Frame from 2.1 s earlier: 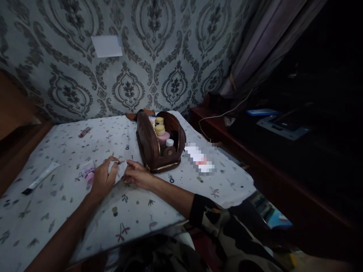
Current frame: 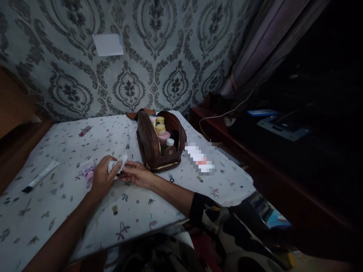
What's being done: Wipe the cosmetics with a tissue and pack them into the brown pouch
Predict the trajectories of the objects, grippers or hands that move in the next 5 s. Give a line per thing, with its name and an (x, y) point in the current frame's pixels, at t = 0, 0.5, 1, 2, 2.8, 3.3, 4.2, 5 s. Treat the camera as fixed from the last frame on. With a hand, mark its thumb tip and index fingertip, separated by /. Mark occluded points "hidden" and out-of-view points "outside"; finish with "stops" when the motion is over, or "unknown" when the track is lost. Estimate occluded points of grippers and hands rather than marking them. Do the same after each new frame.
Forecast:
small jar with black lid: (121, 173) (122, 169) (122, 166) (119, 172) (123, 165) (124, 173) (118, 170) (125, 168)
left hand: (120, 162)/(117, 167) (122, 165)/(119, 154) (126, 166)/(123, 158) (112, 159)/(112, 155) (126, 168)/(125, 158) (121, 165)/(122, 165) (115, 158)/(115, 163) (128, 170)/(124, 153)
right hand: (122, 168)/(120, 166) (120, 167)/(121, 165) (122, 161)/(123, 164) (122, 169)/(121, 165) (123, 161)/(121, 163) (123, 164)/(121, 166) (122, 170)/(119, 164) (123, 168)/(127, 160)

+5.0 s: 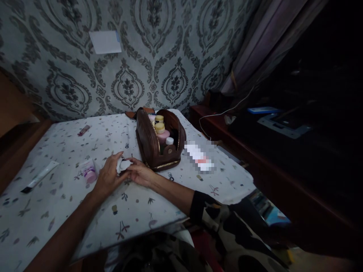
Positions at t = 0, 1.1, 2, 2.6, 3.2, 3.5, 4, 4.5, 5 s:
white tissue: (123, 165) (121, 167) (115, 166) (119, 165) (115, 163) (111, 169) (118, 169) stops
small jar with black lid: (124, 168) (126, 161) (121, 161) (125, 161) (121, 172) (123, 175) (184, 122) (163, 140) (162, 138)
left hand: (127, 169)/(123, 153) (122, 170)/(123, 155) (123, 167)/(123, 154) (125, 169)/(125, 153) (119, 160)/(118, 170) (117, 159)/(115, 172) (120, 160)/(117, 172) (124, 161)/(117, 172) (125, 162)/(118, 172)
right hand: (122, 167)/(126, 160) (123, 162)/(125, 159) (125, 161)/(124, 164) (125, 161)/(128, 161) (118, 181)/(115, 168) (125, 183)/(116, 168) (186, 126)/(188, 109) (164, 144)/(161, 135) (163, 139)/(161, 133)

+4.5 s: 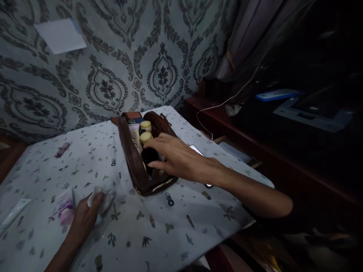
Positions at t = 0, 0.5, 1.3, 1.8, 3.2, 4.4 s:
white tissue: (102, 201) (100, 203) (100, 198) (85, 196) (79, 171) (86, 196)
pink lip gloss tube: (62, 150) (62, 150) (62, 150) (62, 150) (91, 161) (98, 203)
left hand: (103, 192)/(96, 207) (104, 193)/(98, 207) (107, 196)/(106, 204) (88, 194)/(93, 193) (85, 171)/(85, 161) (93, 188)/(95, 189)

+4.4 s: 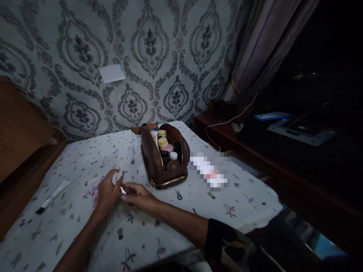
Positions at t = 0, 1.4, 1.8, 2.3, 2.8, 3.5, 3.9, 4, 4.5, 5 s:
white tissue: (117, 179) (112, 184) (110, 186) (120, 185) (110, 184) (118, 191) (120, 185) (120, 186) (120, 191) (117, 202)
pink lip gloss tube: (122, 189) (120, 190) (123, 189) (123, 196) (123, 203) (127, 190) (128, 188) (128, 188) (131, 184) (132, 181)
left hand: (123, 173)/(122, 176) (117, 173)/(120, 178) (117, 173)/(120, 181) (130, 186)/(134, 179) (119, 173)/(122, 179) (123, 177)/(131, 174) (116, 175)/(121, 176) (119, 176)/(119, 177) (124, 179)/(124, 179) (128, 191)/(128, 191)
right hand: (119, 197)/(120, 191) (120, 194)/(121, 187) (124, 187)/(127, 184) (122, 193)/(123, 178) (117, 202)/(120, 188) (123, 189)/(128, 176) (126, 185)/(129, 179) (126, 185)/(128, 179) (128, 182)/(129, 176) (130, 179)/(132, 174)

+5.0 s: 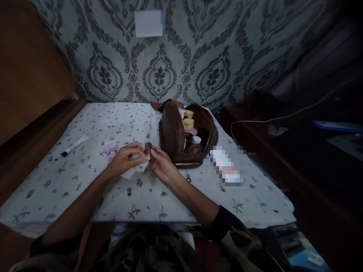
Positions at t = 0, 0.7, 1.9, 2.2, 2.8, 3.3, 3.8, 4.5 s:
white tissue: (135, 166) (133, 158) (132, 158) (132, 159) (132, 168) (125, 163) (126, 162) (128, 171)
pink lip gloss tube: (148, 152) (144, 156) (144, 159) (144, 160) (145, 158) (143, 161) (140, 163) (145, 157)
left hand: (147, 159)/(145, 160) (139, 147)/(139, 147) (140, 150)/(142, 150) (139, 152)/(142, 151) (141, 164)/(144, 162) (136, 155)/(135, 153) (136, 154)/(136, 153) (141, 166)/(142, 164)
right hand: (148, 150)/(150, 146) (144, 153)/(142, 154) (144, 155)/(146, 149) (143, 155)/(145, 150) (145, 153)/(148, 150) (143, 155)/(143, 151) (141, 158)/(139, 154) (145, 153)/(148, 149)

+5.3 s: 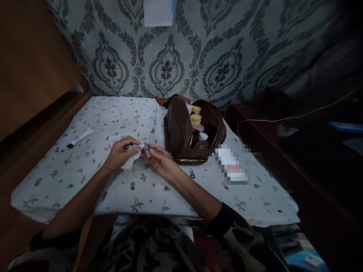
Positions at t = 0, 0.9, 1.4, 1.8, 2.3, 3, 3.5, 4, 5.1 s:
white tissue: (132, 157) (135, 162) (135, 162) (134, 157) (143, 158) (134, 158) stops
left hand: (141, 148)/(140, 146) (147, 156)/(148, 155) (145, 155)/(146, 152) (141, 148)/(141, 146) (149, 158)/(152, 156) (142, 148)/(142, 147) (141, 148)/(142, 147) (138, 146)/(140, 147) (143, 149)/(144, 147)
right hand: (148, 149)/(148, 145) (149, 150)/(151, 143) (148, 150)/(149, 148) (149, 148)/(147, 147) (152, 146)/(152, 144) (149, 150)/(147, 147) (145, 160)/(141, 152) (142, 160)/(140, 152) (148, 151)/(157, 148)

